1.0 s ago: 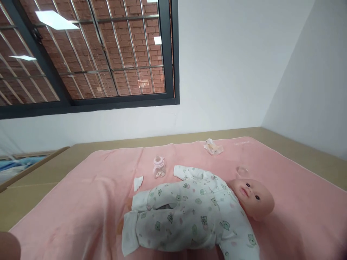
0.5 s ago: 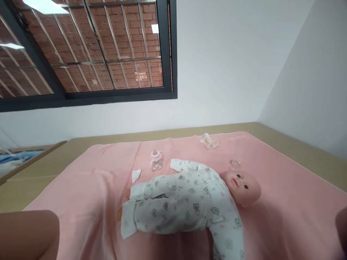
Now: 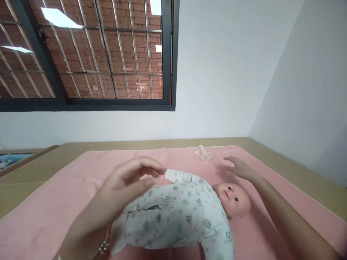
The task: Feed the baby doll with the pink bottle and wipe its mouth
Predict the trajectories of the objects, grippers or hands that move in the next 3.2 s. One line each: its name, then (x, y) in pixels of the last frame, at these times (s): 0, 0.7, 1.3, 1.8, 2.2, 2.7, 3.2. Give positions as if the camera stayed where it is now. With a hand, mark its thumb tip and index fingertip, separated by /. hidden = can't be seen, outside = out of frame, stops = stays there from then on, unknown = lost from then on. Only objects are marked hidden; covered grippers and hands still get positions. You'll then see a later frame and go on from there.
pink baby bottle: (152, 170) (152, 170) (154, 173) (177, 161) (206, 169) stops
clear bottle cap: (229, 169) (163, 149) hidden hidden hidden hidden (207, 160)
right hand: (226, 165)/(224, 157) (162, 155)/(161, 146) (155, 171)/(153, 165) (181, 160)/(180, 154) (211, 167)/(212, 165) (210, 164)/(210, 159) (221, 171)/(220, 167)

